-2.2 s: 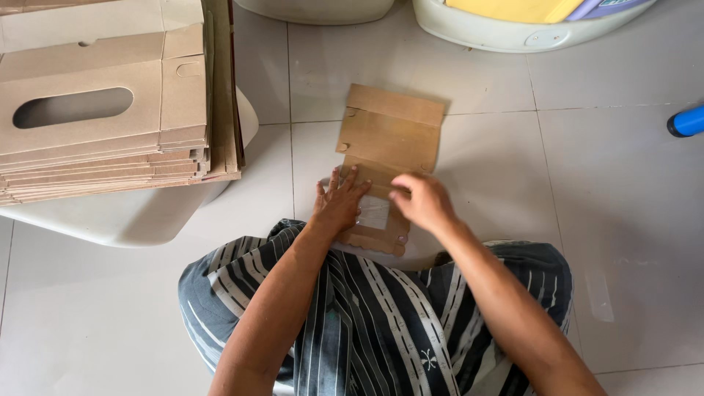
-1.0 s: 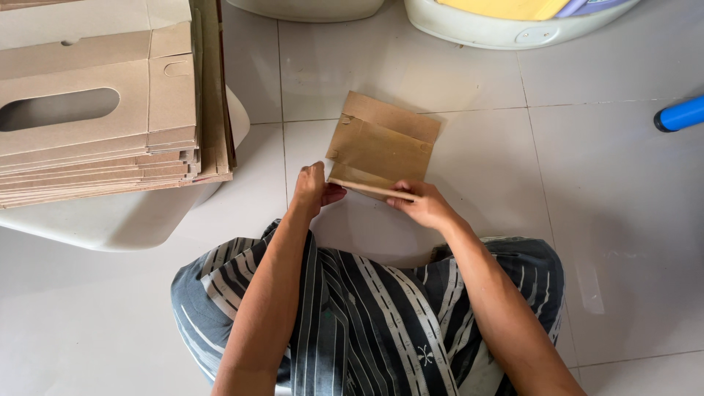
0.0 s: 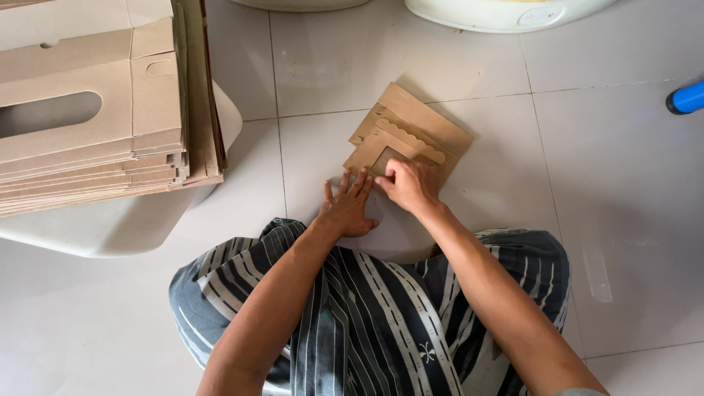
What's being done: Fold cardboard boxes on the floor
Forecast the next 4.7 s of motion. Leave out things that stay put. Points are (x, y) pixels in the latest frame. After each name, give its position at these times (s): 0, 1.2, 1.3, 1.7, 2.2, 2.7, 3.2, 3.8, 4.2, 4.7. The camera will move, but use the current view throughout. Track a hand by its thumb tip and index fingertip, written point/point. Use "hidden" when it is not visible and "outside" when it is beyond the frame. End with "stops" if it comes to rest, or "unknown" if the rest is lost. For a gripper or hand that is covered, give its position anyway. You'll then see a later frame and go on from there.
brown cardboard box blank with window and scalloped edge: (405, 148) (405, 150) (403, 151) (385, 174) (401, 189) (406, 182) (409, 181) (413, 182) stops
left hand: (380, 225)/(370, 179) (361, 215)/(362, 175) (366, 211)/(364, 172) (372, 193)/(357, 158) (370, 153)/(360, 150) (316, 166)/(321, 172) (325, 180)/(320, 179) (341, 177)/(340, 176) (345, 206)/(340, 166) (346, 212)/(337, 160)
right hand: (380, 180)/(391, 178) (394, 195)/(408, 182) (408, 172)/(430, 153) (396, 193)/(403, 191) (343, 219)/(352, 188) (349, 214)/(351, 176) (354, 215)/(348, 185) (355, 215)/(348, 186) (358, 207)/(354, 188) (338, 168)/(355, 155)

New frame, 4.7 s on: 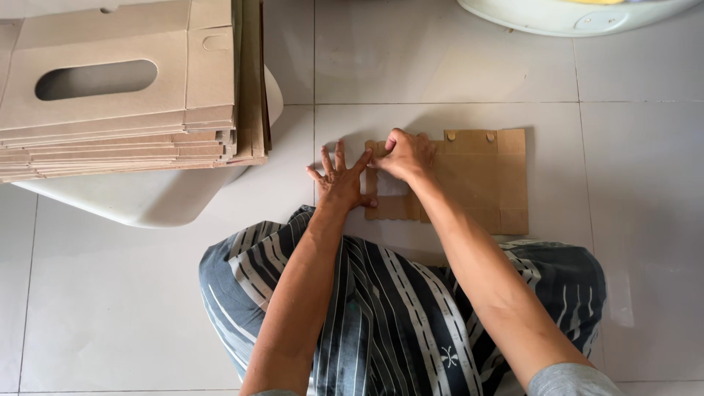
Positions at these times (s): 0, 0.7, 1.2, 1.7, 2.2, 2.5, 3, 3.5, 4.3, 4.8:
brown cardboard box blank with window and scalloped edge: (447, 180) (427, 173) (415, 169) (378, 175) (368, 177) (368, 178) (384, 169) (398, 182) (393, 179) (392, 154)
left hand: (374, 206)/(369, 152) (359, 190)/(359, 141) (399, 201)/(397, 163) (374, 171)/(377, 163) (331, 152)/(330, 155) (336, 156)/(332, 156) (367, 138)/(371, 140) (402, 155)/(386, 147) (417, 126)/(404, 129) (358, 89)/(353, 102)
right hand: (368, 161)/(387, 149) (487, 171)/(514, 157) (458, 162)/(459, 142) (395, 183)/(401, 158) (386, 198)/(393, 165) (384, 201)/(395, 165) (392, 187)/(403, 154) (413, 170)/(421, 164) (434, 162)/(445, 177) (462, 150)/(465, 154)

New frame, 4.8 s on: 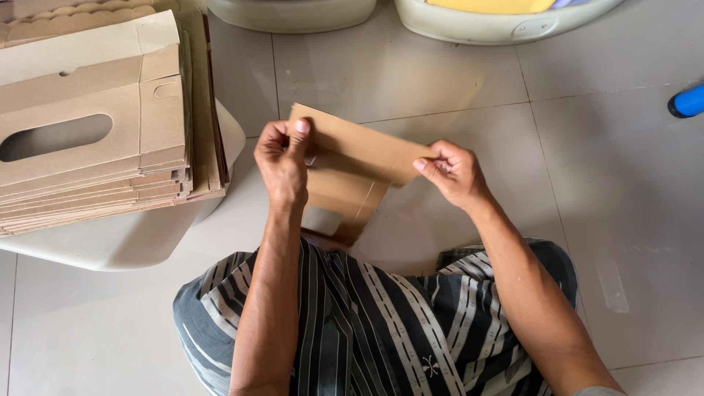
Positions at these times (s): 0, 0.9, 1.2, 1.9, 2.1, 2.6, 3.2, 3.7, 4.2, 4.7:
brown cardboard box blank with window and scalloped edge: (350, 174) (428, 179) (434, 170) (437, 187) (424, 201) (419, 205) (421, 205) (419, 205) (412, 205) (409, 203)
left hand: (306, 119)/(304, 131) (412, 211)/(375, 117) (400, 178)/(393, 142) (383, 159)/(376, 150) (366, 182)/(357, 177) (350, 185)/(352, 184) (346, 181)/(334, 169) (369, 203)/(368, 179) stops
right hand: (418, 163)/(422, 166) (441, 146)/(434, 122) (441, 146)/(434, 111) (429, 152)/(430, 128) (413, 164)/(411, 147) (394, 180)/(391, 151) (378, 221)/(375, 183) (383, 208)/(374, 182) (408, 195)/(400, 178) (411, 188)/(404, 155)

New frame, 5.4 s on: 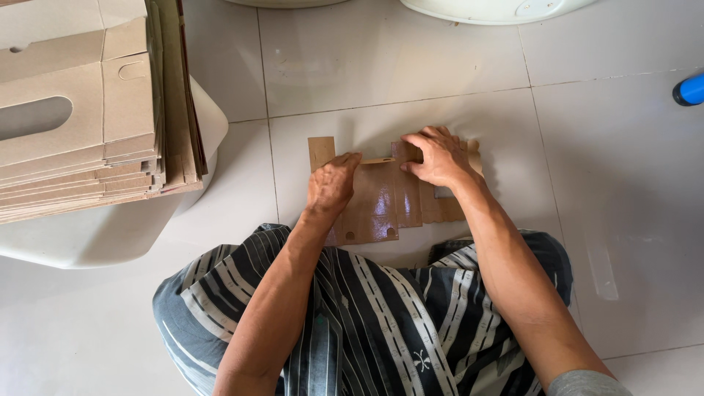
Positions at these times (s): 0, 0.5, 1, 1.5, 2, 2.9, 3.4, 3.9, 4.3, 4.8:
brown cardboard box blank with window and scalloped edge: (398, 192) (389, 202) (389, 201) (365, 191) (367, 192) (365, 194) (363, 195) (362, 193) (360, 194) (357, 196)
left hand: (344, 175)/(361, 160) (374, 206)/(355, 167) (393, 215)/(381, 173) (373, 202)/(359, 160) (372, 204)/(369, 161) (382, 212)/(373, 165) (385, 213)/(378, 166) (385, 210)/(380, 166) (356, 185)/(365, 156) (344, 174)/(350, 169)
right hand: (402, 168)/(405, 141) (405, 187)/(400, 178) (408, 201)/(396, 184) (412, 174)/(407, 143) (409, 174)/(407, 152) (412, 189)/(390, 166) (404, 210)/(391, 164) (406, 208)/(403, 159) (433, 156)/(436, 128) (437, 162)/(434, 152)

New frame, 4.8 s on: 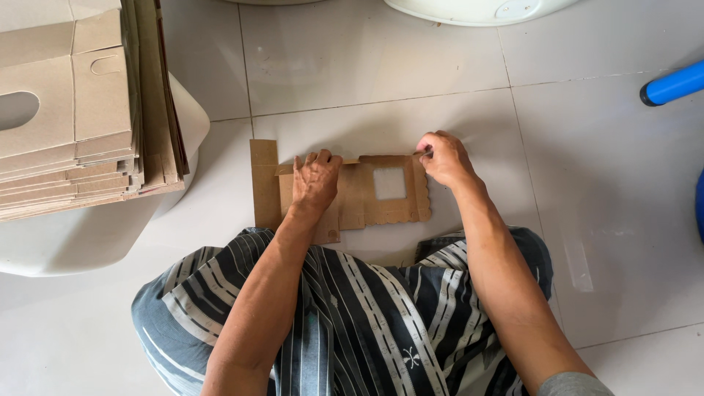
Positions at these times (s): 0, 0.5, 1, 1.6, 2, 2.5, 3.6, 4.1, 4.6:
brown cardboard box blank with window and scalloped edge: (343, 196) (341, 194) (360, 129) (358, 151) (357, 166) (347, 168) (338, 169) (337, 169) (343, 172)
left hand: (329, 173)/(336, 168) (322, 167)/(330, 165) (324, 159)/(312, 134) (370, 202)/(374, 173) (375, 224)/(382, 189) (380, 224)/(368, 191) (377, 217)/(375, 179) (377, 217)/(375, 179) (386, 222)/(383, 180)
right hand: (422, 161)/(419, 151) (419, 180)/(422, 138) (422, 133)/(434, 130) (408, 170)/(415, 144) (399, 171)/(410, 146) (387, 195)/(381, 173) (406, 187)/(410, 181) (409, 181)/(421, 180) (411, 173)/(412, 162)

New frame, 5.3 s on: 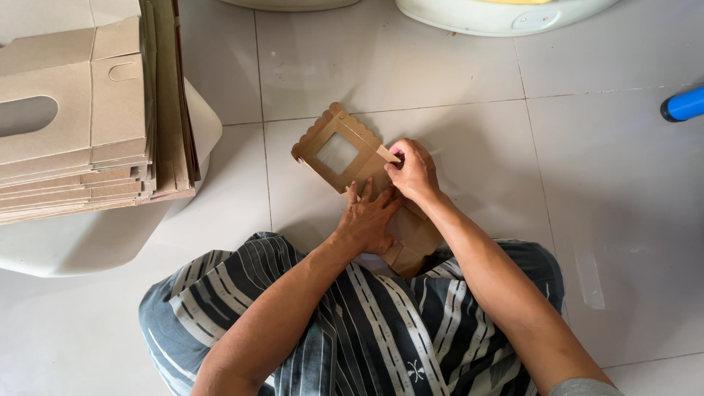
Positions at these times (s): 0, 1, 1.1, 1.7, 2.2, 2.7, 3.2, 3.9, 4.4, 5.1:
brown cardboard box blank with window and scalloped edge: (372, 187) (370, 189) (369, 189) (367, 188) (367, 189) (362, 185) (368, 192) (376, 190) (381, 192) (392, 196)
left hand: (396, 246)/(404, 199) (373, 187)/(378, 173) (365, 185)/(368, 163) (365, 189)/(358, 159) (366, 189)/(359, 159) (312, 123)/(291, 100) (318, 111)/(332, 128) (338, 133)/(332, 139) (354, 134)/(350, 139) (359, 139)/(379, 136)
right hand: (386, 168)/(392, 153) (375, 162)/(380, 131) (376, 162)/(379, 129) (360, 146)/(365, 133) (361, 142)/(364, 131) (344, 132)/(340, 123) (357, 143)/(355, 147) (375, 157)/(377, 154) (366, 164)/(377, 132) (397, 144)/(388, 143)

